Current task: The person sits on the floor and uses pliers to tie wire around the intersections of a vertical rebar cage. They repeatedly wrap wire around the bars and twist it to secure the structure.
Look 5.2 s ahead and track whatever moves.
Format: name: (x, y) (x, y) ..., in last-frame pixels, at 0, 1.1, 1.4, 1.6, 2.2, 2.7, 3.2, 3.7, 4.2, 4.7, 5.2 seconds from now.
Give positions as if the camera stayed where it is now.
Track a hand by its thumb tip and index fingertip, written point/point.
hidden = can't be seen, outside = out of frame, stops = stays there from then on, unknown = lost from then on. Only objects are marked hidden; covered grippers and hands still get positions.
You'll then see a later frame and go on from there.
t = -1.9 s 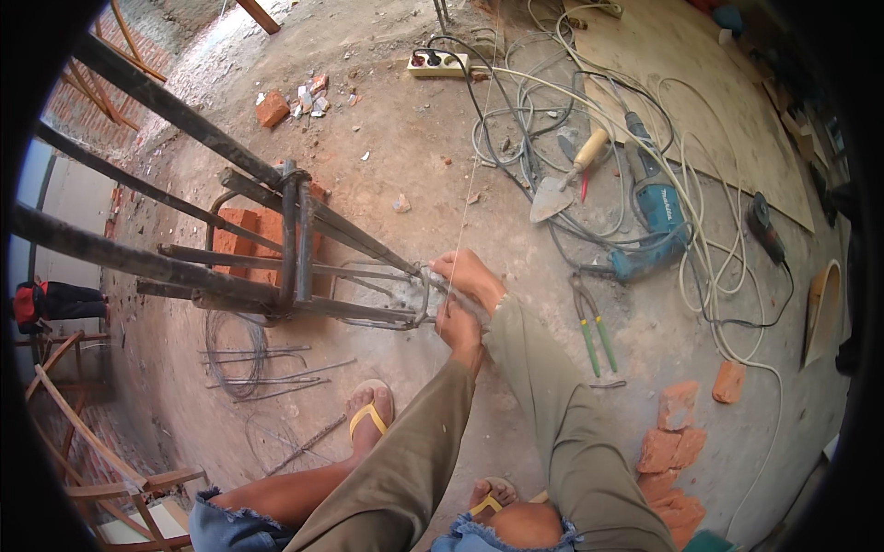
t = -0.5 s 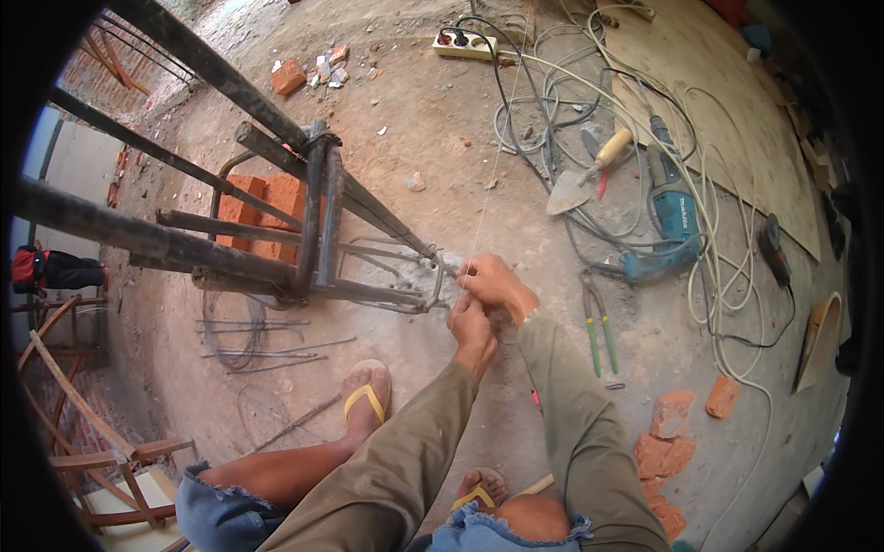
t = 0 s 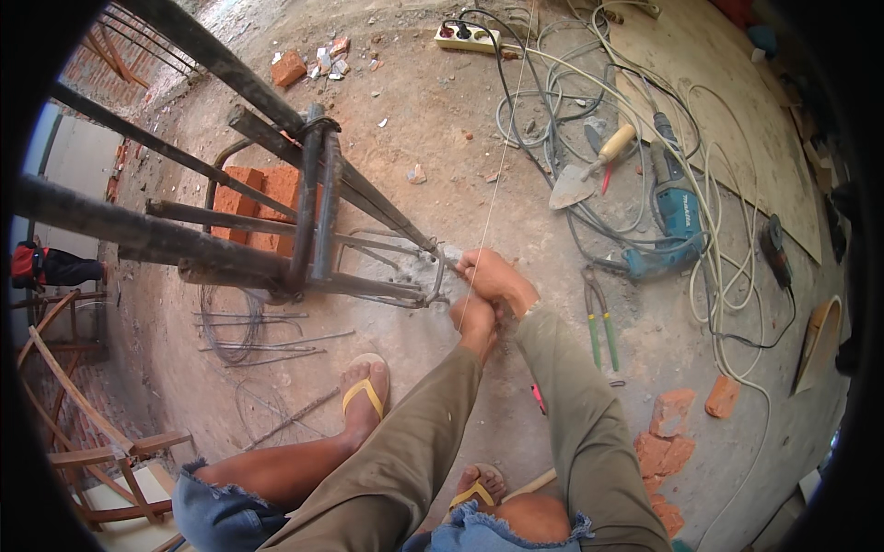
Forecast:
green-handled pliers: (598, 316) (538, 289) (520, 279) (512, 276) (515, 274) (513, 276) (509, 287) (516, 302) (510, 297) (515, 301) (514, 292)
left hand: (486, 285)/(488, 291) (485, 280)/(493, 289) (486, 280)/(493, 289) (488, 281)/(493, 289) (488, 281)/(495, 289) (488, 279)/(496, 289) (485, 282)/(495, 293) (487, 272)/(497, 274) (489, 269)/(493, 278) (491, 268)/(492, 272) (492, 261)/(498, 280)
right hand: (463, 272)/(461, 273) (557, 323)/(557, 315) (554, 297)/(528, 280) (553, 293)/(521, 276) (553, 291)/(520, 273) (552, 290)/(518, 274) (532, 307)/(527, 293) (523, 328)/(524, 303) (516, 322)/(519, 325) (532, 316)/(541, 302) (532, 302)/(548, 292)

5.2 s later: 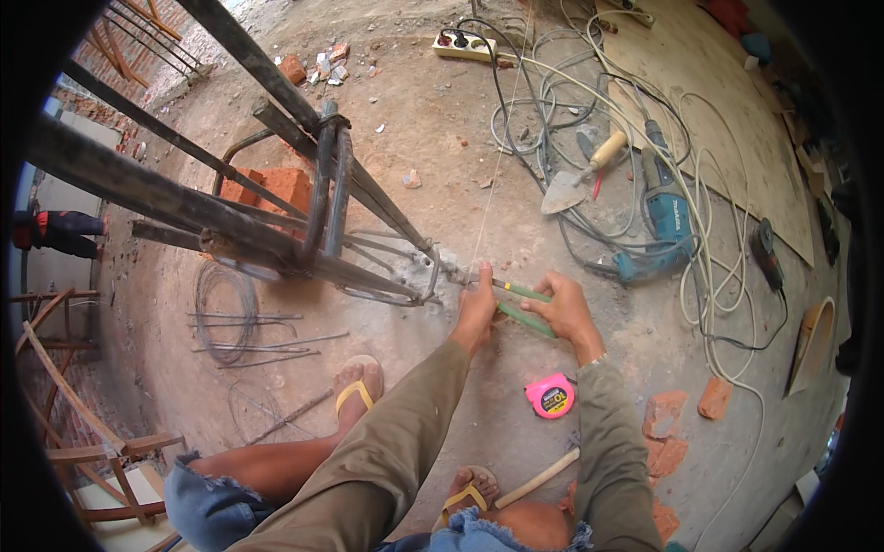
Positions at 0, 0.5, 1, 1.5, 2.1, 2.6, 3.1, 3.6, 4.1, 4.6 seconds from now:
green-handled pliers: (507, 295) (504, 303) (509, 297) (507, 297) (501, 310) (504, 299) (512, 294) (511, 309) (502, 316) (503, 342)
left hand: (485, 265)/(491, 284) (490, 281)/(488, 291) (493, 269)/(494, 280) (483, 266)/(490, 277) (478, 271)/(488, 281) (484, 268)/(490, 278) (483, 262)/(491, 272) (486, 270)/(493, 281) (483, 288)/(489, 290) (500, 296)/(506, 311)
right hand: (524, 305)/(540, 295) (518, 310)/(533, 305) (524, 312)/(532, 305) (527, 318)/(535, 298) (505, 340)/(517, 334) (518, 319)/(529, 318) (527, 311)/(537, 296) (519, 334)/(532, 316) (499, 351)/(507, 338) (507, 366)/(495, 361)

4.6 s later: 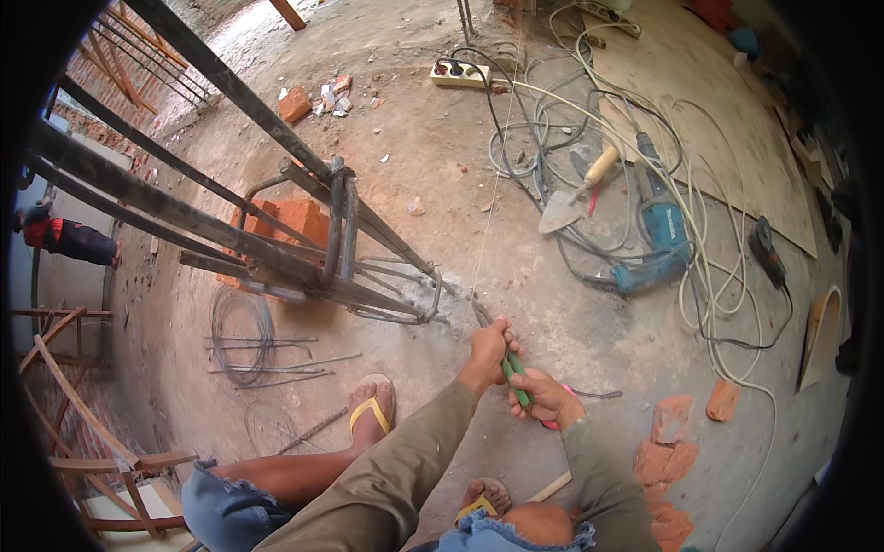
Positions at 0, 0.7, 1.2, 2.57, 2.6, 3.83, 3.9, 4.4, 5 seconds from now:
green-handled pliers: (508, 357) (535, 389) (514, 424) (584, 338) stops
thin piece of tie wire: hidden (518, 349) (425, 351) (428, 405) (423, 402) (413, 310) (411, 310) (415, 317) (416, 321)
left hand: (504, 314)/(511, 328) (522, 351)/(521, 361) (429, 349)/(438, 351) (415, 374)/(427, 380) (415, 372)/(426, 378) (417, 312)/(425, 310) (416, 314)/(425, 313) (420, 316)/(425, 306) (411, 327)/(420, 318)
right hand: (512, 379)/(501, 376) (532, 443)/(529, 395) (543, 463)/(529, 439) (424, 416)/(434, 415) (422, 411)/(431, 412) (419, 297)/(433, 277) (419, 293)/(430, 274) (416, 312)/(425, 304) (421, 324)/(425, 320)

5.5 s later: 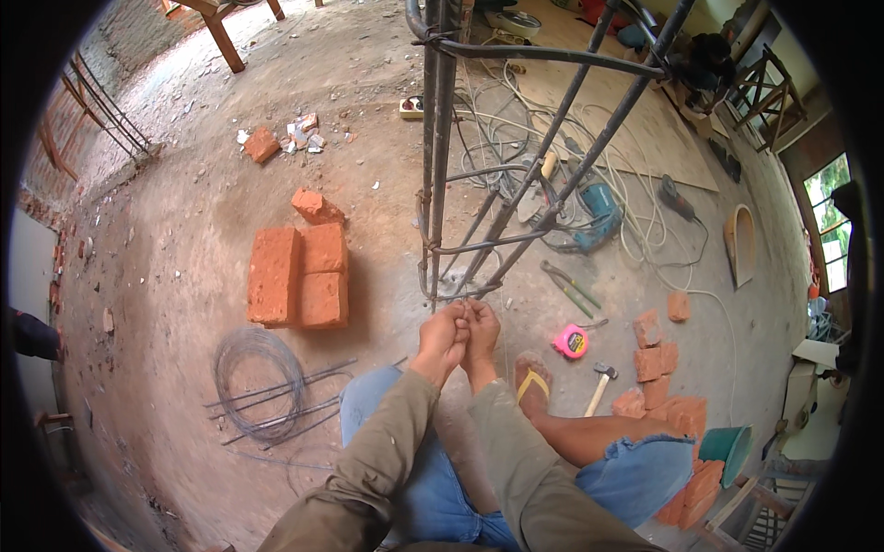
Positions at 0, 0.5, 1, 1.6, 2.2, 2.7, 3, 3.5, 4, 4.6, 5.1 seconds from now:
vertical rebar cage: (500, 177) (500, 177) (500, 177) (516, 172) (510, 174) (482, 187) (449, 191) (479, 189) (451, 185) (382, 197) (387, 193)
left hand: (462, 307)/(464, 304) (499, 314)/(502, 316) (388, 279)/(390, 266) (442, 51)/(416, 16) (369, 83)/(373, 15) (342, 69)/outside (314, 45)/outside (330, 88)/(342, 12) (244, 82)/(300, 48) (399, 253)/(402, 239) (406, 255)/(404, 245)
right hand: (465, 304)/(464, 302) (458, 321)/(459, 321) (467, 301)/(455, 302) (426, 311)/(411, 316) (410, 306)/(406, 299) (397, 293)/(398, 287) (398, 290)/(399, 287) (401, 293)/(403, 293) (400, 298)/(401, 295) (407, 302)/(405, 296) (414, 299)/(411, 301)

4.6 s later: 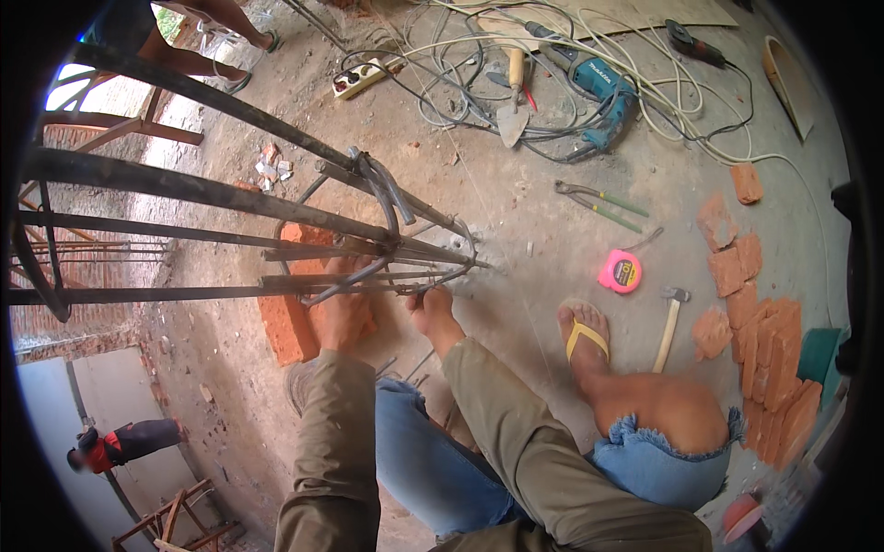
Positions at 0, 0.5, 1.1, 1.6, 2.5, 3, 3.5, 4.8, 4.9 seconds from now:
green-handled pliers: (599, 203) (599, 203) (599, 203) (599, 203) (599, 203) (599, 203) (599, 203) (535, 339) (503, 352)
vertical rebar cage: (311, 225) (314, 219) (286, 215) (278, 223) (287, 241) (285, 215) (330, 195) (332, 173) (335, 172)
left hand: (363, 263)/(362, 245) (366, 264)/(365, 252) (80, 305)/(99, 221) (108, 290)/(97, 238) (110, 303)/(97, 264) (134, 234)/(124, 199) (146, 210)/(142, 182) (146, 200)/(139, 186) (151, 197)/(156, 186)
right hand: (425, 283)/(419, 279) (429, 279)/(429, 280) (415, 270)/(414, 271) (409, 268)/(407, 270) (416, 273)/(414, 273) (457, 295)/(457, 290) (536, 266)/(542, 270) (545, 351)/(542, 342) (514, 362)/(509, 350)

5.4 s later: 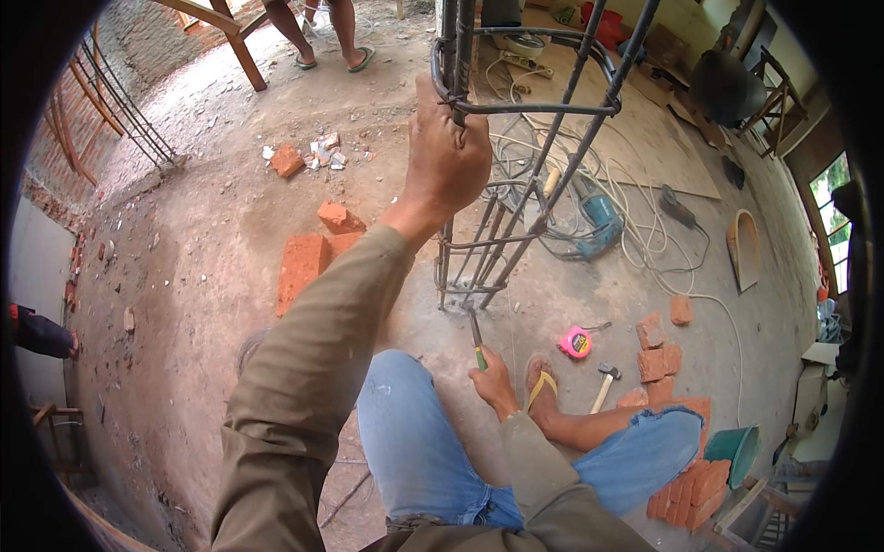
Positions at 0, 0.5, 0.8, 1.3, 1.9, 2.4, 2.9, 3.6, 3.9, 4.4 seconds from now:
left hand: (468, 107)/(467, 109) (471, 111)/(475, 111) (473, 110)/(475, 109) (473, 111)/(471, 106) (474, 107)/(476, 104) (469, 109)/(458, 83) (472, 108)/(463, 87) stops
right hand: (474, 371)/(477, 346) (470, 366)/(472, 340) (469, 359)/(473, 346) (469, 364)/(477, 347) (476, 358)/(472, 350) (474, 357)/(463, 359) (489, 350)/(461, 359) (472, 363)/(463, 363) (478, 367)/(488, 367) (474, 368)/(492, 364)

